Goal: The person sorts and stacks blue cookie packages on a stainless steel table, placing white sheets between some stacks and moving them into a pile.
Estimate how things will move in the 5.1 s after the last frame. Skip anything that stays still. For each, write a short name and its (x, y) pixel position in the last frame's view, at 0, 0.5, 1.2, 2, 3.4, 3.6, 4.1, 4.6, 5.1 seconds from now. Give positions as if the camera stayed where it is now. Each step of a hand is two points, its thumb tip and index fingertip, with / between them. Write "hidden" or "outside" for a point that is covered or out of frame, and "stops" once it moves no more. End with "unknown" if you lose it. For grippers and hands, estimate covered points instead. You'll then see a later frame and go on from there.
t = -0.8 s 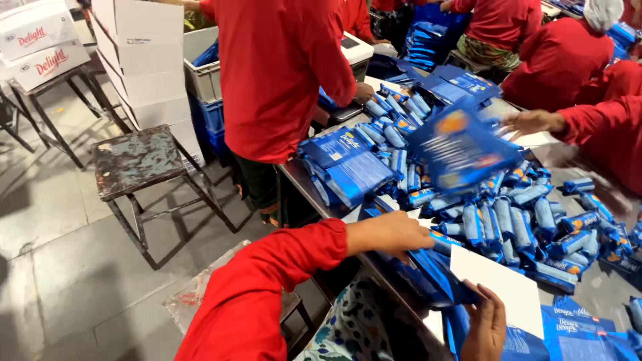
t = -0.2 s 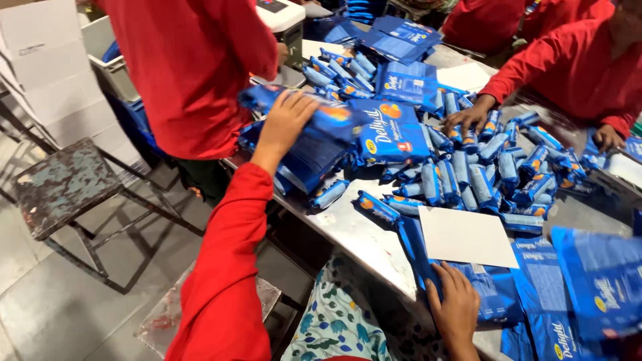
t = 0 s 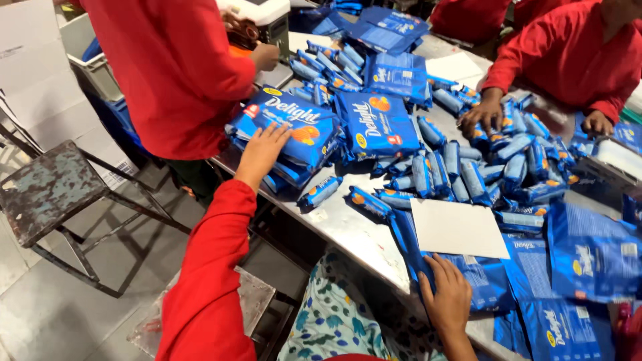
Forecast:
large blue Delight cookie package: (286, 125) (268, 51) stops
large blue Delight cookie package: (463, 273) (463, 273) (470, 253) (413, 228) (405, 218) (404, 222) (390, 221) (373, 213) (366, 219)
white cardboard sheet: (457, 229) (446, 226) (524, 213) (466, 309) (420, 254) (413, 250) hidden hidden hidden
left hand: (278, 144)/(288, 130) (323, 202)/(330, 178) (466, 307)/(468, 256) (363, 268)/(390, 254) (389, 272)/(403, 248) (389, 270)/(401, 247) (400, 258)/(416, 237) (429, 220)/(428, 218) (423, 240)/(426, 235)
right hand: (420, 273)/(429, 256) (440, 267)/(441, 250) (565, 245)/(570, 243) (495, 343)/(491, 325) (428, 267)/(426, 249) (416, 256)/(414, 240) (423, 243)/(436, 236) (432, 238)/(431, 232) (427, 239)/(428, 231)

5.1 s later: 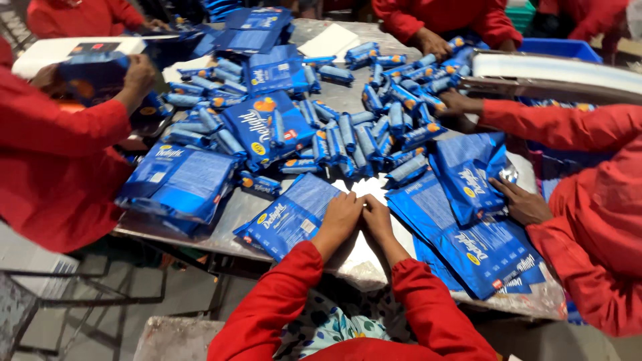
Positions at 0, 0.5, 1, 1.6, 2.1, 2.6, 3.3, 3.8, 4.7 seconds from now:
large blue Delight cookie package: (291, 216) (301, 212) (319, 200) (340, 211) (319, 209) (328, 217) (181, 139) (174, 153) (174, 153)
left hand: (356, 209)/(357, 204) (286, 273)/(290, 245) (276, 255)/(286, 245) (257, 188)/(267, 184) (258, 192)/(270, 191) (325, 241)/(342, 199) (161, 158)/(167, 142) (227, 158)/(231, 138) (304, 125)/(303, 122)
right hand: (362, 205)/(360, 197) (361, 208)/(356, 203) (376, 200)/(372, 194) (400, 187)/(391, 179) (330, 238)/(318, 191) (344, 241)/(346, 216) (369, 249)/(367, 238) stops

